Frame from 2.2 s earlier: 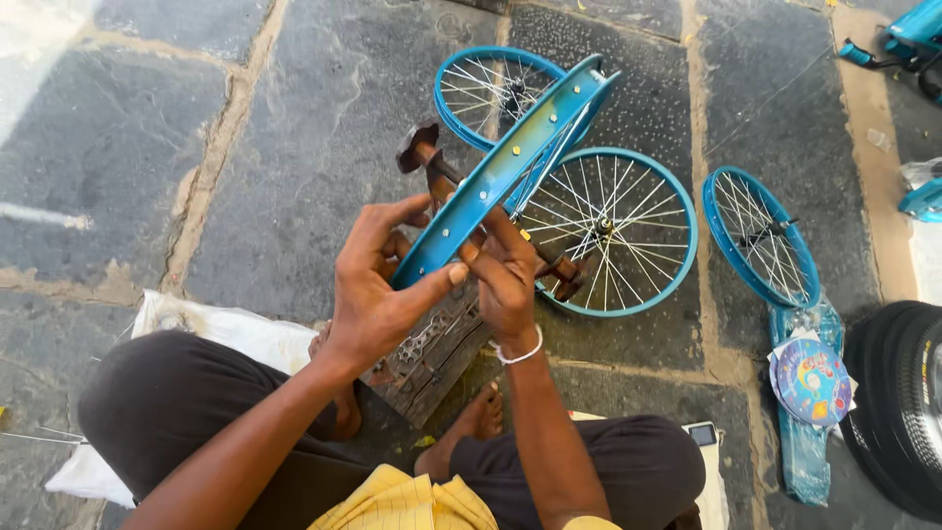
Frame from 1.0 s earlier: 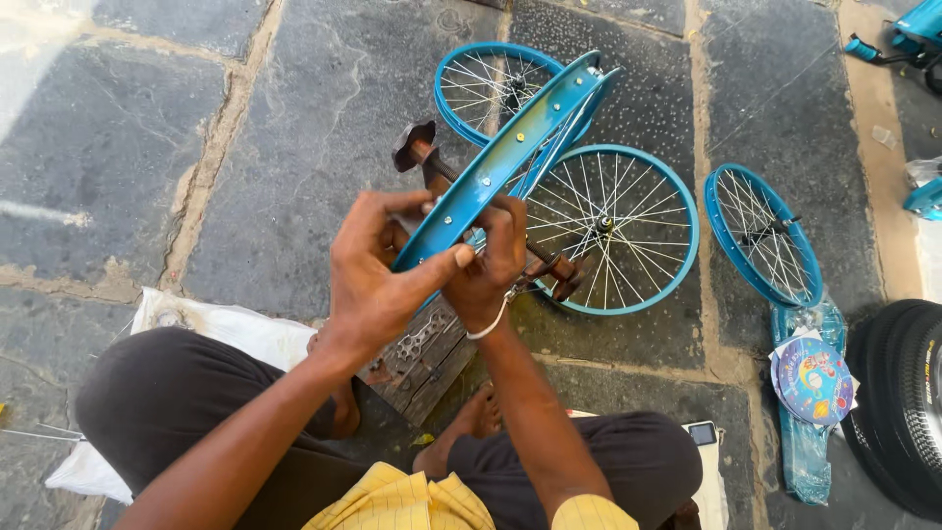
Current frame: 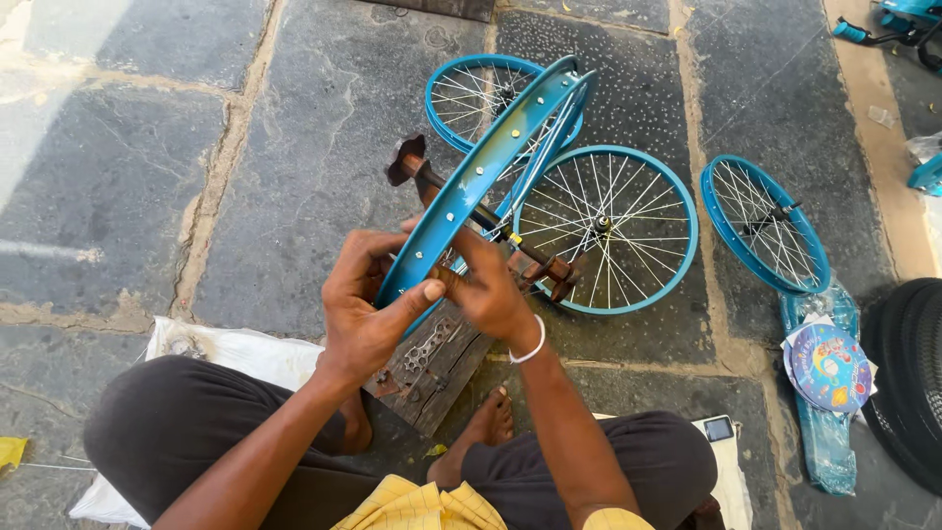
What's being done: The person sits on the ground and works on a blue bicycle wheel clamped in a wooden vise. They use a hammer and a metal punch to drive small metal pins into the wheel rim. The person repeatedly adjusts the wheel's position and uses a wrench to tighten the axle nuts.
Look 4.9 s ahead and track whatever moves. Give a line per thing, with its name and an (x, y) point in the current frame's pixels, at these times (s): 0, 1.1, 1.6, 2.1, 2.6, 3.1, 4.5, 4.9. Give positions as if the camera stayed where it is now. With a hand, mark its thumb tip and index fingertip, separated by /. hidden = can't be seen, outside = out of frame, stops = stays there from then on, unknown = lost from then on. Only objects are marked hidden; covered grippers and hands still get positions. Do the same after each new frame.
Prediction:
blue spoked bicycle wheel: (483, 185) (466, 188) (463, 197) (489, 212) (486, 214) (482, 218) (454, 161) (453, 174)
small round metal spoke wrench: (450, 262) (489, 309) (451, 349) (394, 338) (363, 340) (361, 314) (417, 247) (430, 251)
left hand: (438, 287)/(416, 240) (330, 253)/(348, 267) (424, 224)/(422, 217) (434, 231)/(424, 231) (433, 231)/(424, 233) (431, 229)/(423, 229) (395, 288)/(369, 227) (414, 267)/(393, 223)
right hand: (430, 268)/(417, 225) (483, 314)/(480, 307) (442, 363)/(445, 351) (377, 345)/(393, 346) (345, 332)/(366, 340) (328, 302)/(361, 318) (408, 263)/(403, 225) (405, 242)/(430, 223)

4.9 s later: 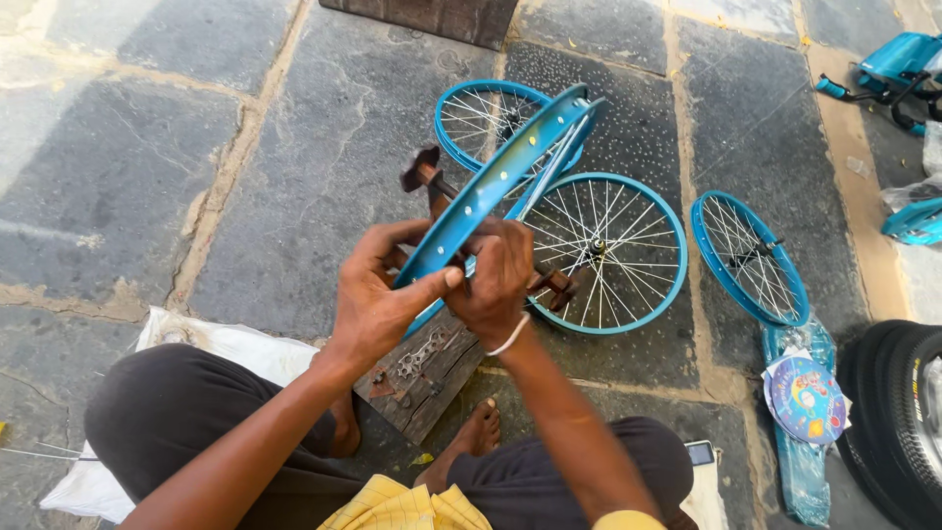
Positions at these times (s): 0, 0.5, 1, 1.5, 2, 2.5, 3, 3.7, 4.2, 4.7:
blue spoked bicycle wheel: (497, 194) (501, 182) (500, 190) (502, 181) (503, 185) (499, 192) (503, 190) (488, 178) (462, 202) (466, 221)
small round metal spoke wrench: (468, 265) hidden hidden hidden hidden (470, 254) (501, 243) (544, 229) (458, 274) (464, 280)
left hand: (456, 280)/(436, 236) (467, 269)/(446, 226) (460, 279)/(438, 229) (455, 272)/(436, 228) (458, 275)/(453, 234) (457, 276)/(435, 225) (461, 277)/(441, 234) (469, 218)/(457, 155) (310, 270)/(326, 277) (370, 341)/(368, 313)
right hand: (445, 255)/(470, 239) (461, 254)/(473, 219) (456, 262)/(462, 240) (468, 267)/(457, 216) (455, 261)/(474, 230) (467, 252)/(485, 231) (448, 250)/(463, 227) (526, 249)/(531, 239) (460, 292)/(460, 274) (466, 294)/(466, 276)

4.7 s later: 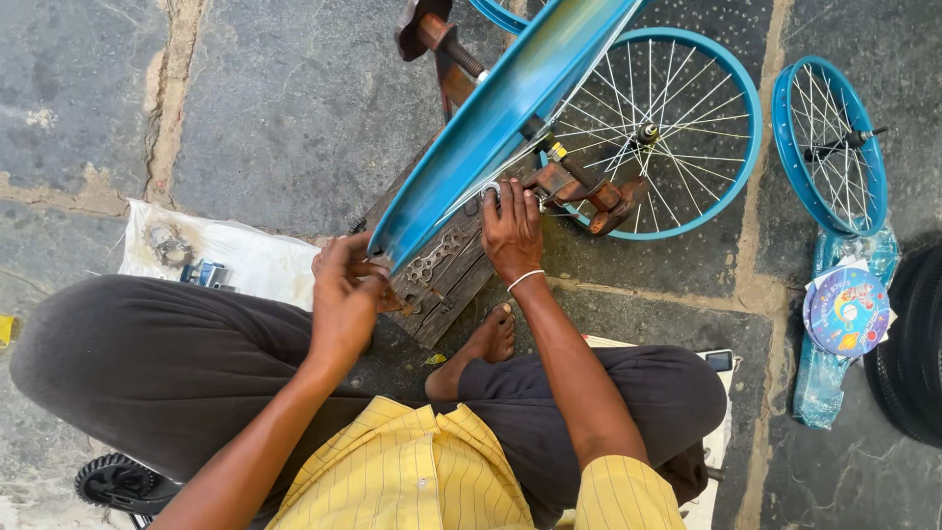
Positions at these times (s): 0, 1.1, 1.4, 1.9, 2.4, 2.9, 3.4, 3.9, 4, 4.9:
blue spoked bicycle wheel: (500, 125) (535, 100) (570, 86) (569, 106) (568, 112) (572, 105) (562, 120) (493, 135) stops
small round metal spoke wrench: (490, 193) (480, 219) (517, 168) (519, 178) (521, 187) (503, 205) (492, 216) (484, 223) (485, 202) (485, 201)
left hand: (381, 271)/(378, 236) (403, 265)/(373, 200) (472, 230)/(454, 139) (507, 237)/(476, 155) (508, 227)/(473, 122) (505, 228)/(470, 142) (527, 216)/(497, 94) (296, 193)/(334, 201) (300, 193)/(335, 204) (411, 279)/(391, 258)
right hand: (492, 210)/(493, 189) (472, 238)/(483, 221) (490, 188)/(526, 145) (478, 182)/(494, 136) (493, 194)/(512, 139) (477, 176)/(504, 130) (528, 182)/(536, 139) (479, 231)/(483, 218) (480, 216)/(485, 201) (480, 213)/(483, 199)

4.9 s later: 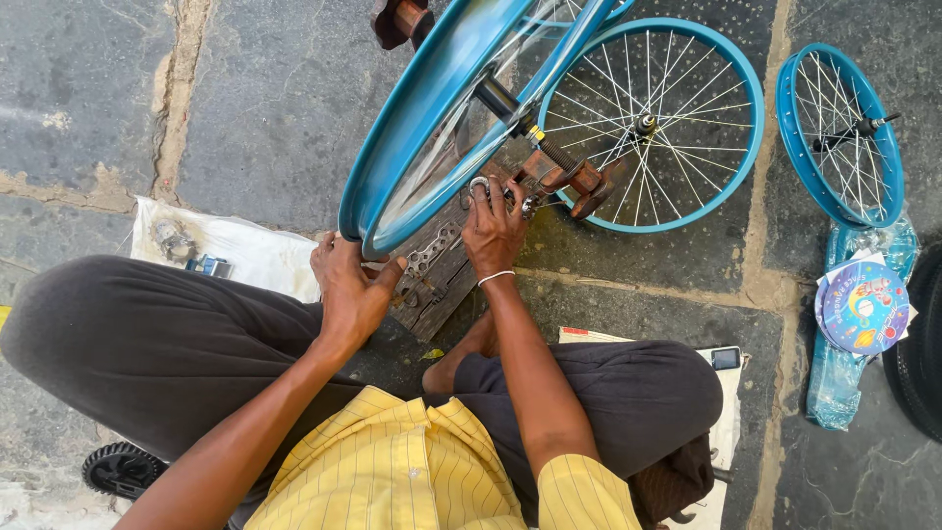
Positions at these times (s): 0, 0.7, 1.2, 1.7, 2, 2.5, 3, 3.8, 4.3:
blue spoked bicycle wheel: (471, 118) (487, 102) (501, 51) (479, 111) (492, 87) (512, 70) (533, 77) (529, 65) (495, 88)
small round metal spoke wrench: (480, 188) (482, 186) (482, 188) (481, 189) (444, 221) (466, 155) (475, 167) (477, 186) (478, 192)
left hand: (400, 262)/(380, 241) (399, 244)/(379, 252) (500, 113)/outside (398, 246)/(373, 244) (386, 245)/(358, 186) (446, 188)/(416, 117) (463, 194)/(434, 101) (472, 188)/(442, 77) (283, 152)/(323, 161)
right hand: (475, 201)/(478, 187) (478, 199)/(480, 186) (479, 201)/(482, 187) (476, 205)/(477, 190) (437, 238)/(454, 215) (441, 161)/(437, 105) (449, 162)/(475, 108) (445, 169)/(479, 118) (471, 198)/(476, 187)

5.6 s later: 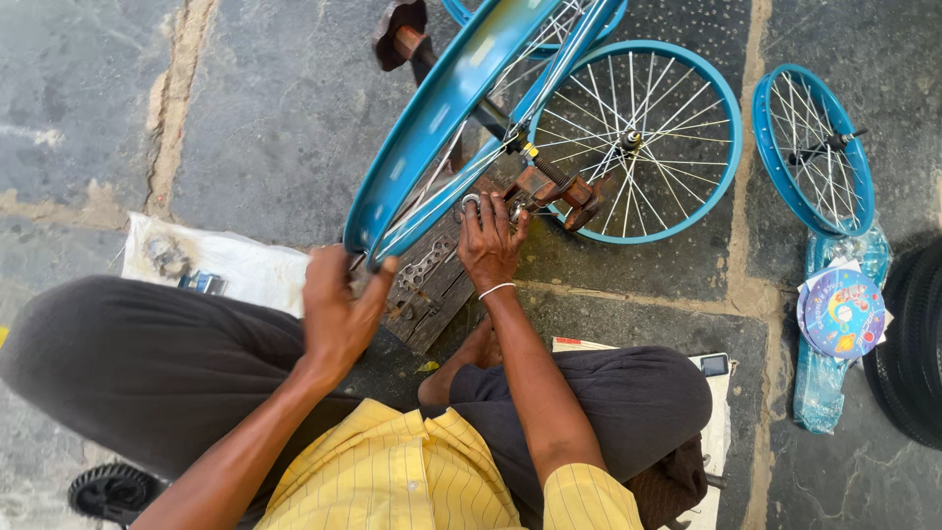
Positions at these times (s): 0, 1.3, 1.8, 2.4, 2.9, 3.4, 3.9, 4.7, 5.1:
blue spoked bicycle wheel: (474, 125) (505, 127) (529, 133) (554, 116) (540, 97) stops
small round metal spoke wrench: (471, 205) (461, 238) (477, 201) (482, 180) (486, 164) hidden hidden (485, 160) (490, 160)
left hand: (394, 258)/(369, 260) (391, 271)/(361, 212) (462, 233)/(434, 165) (478, 230)/(456, 140) (468, 212)/(429, 129) (461, 219)/(434, 155) (433, 188)/(442, 126) (445, 148)/(450, 137) (461, 149)/(455, 125)
right hand: (465, 218)/(470, 205) (453, 255)/(465, 235) (464, 208)/(453, 134) (452, 213)/(481, 170) (471, 171)/(491, 137) (454, 185)/(458, 143) (478, 171)/(490, 140) (460, 182)/(497, 134) (507, 152)/(484, 141)

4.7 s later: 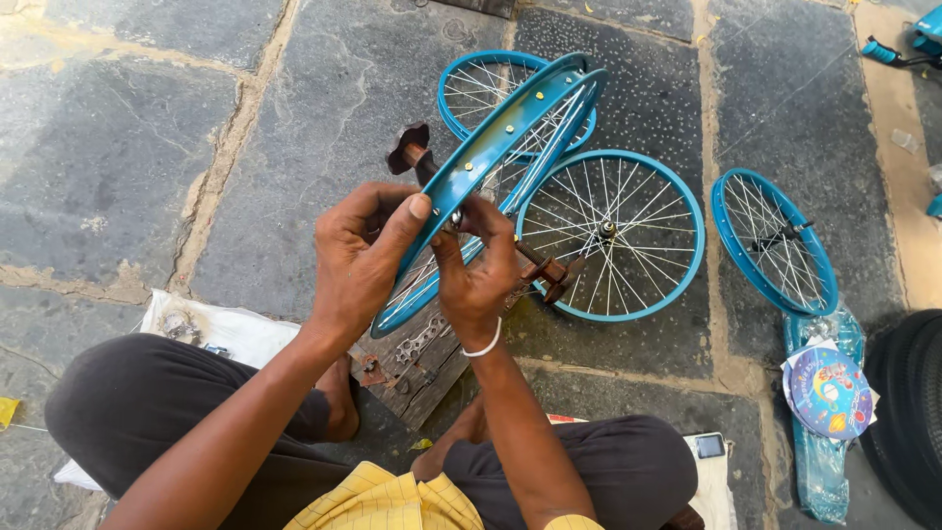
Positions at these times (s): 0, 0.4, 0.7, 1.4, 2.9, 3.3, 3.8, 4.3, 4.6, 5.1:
blue spoked bicycle wheel: (493, 177) (493, 176) (493, 182) (481, 193) (509, 214) (505, 208) (506, 211) (499, 207) (497, 206) (460, 186)
small round metal spoke wrench: (455, 219) (459, 221) (456, 222) (470, 206) (443, 351) (402, 334) (374, 315) (379, 329) (375, 332) (428, 276)
left hand: (422, 207)/(427, 202) (434, 209)/(431, 194) (435, 208)/(428, 181) (444, 193)/(429, 149) (451, 227)/(434, 222) (449, 228)/(434, 224) (451, 228)/(432, 225) (449, 226)/(432, 226) (446, 226)/(431, 223) (382, 254)/(378, 257)
right hand: (435, 235)/(464, 201) (471, 213)/(455, 207) (442, 238)/(474, 200) (469, 220)/(471, 203) (434, 364)/(439, 361) (394, 346)/(396, 345) (343, 320)/(372, 313) (364, 318)/(377, 328) (365, 316)/(377, 323) (422, 288)/(435, 275)

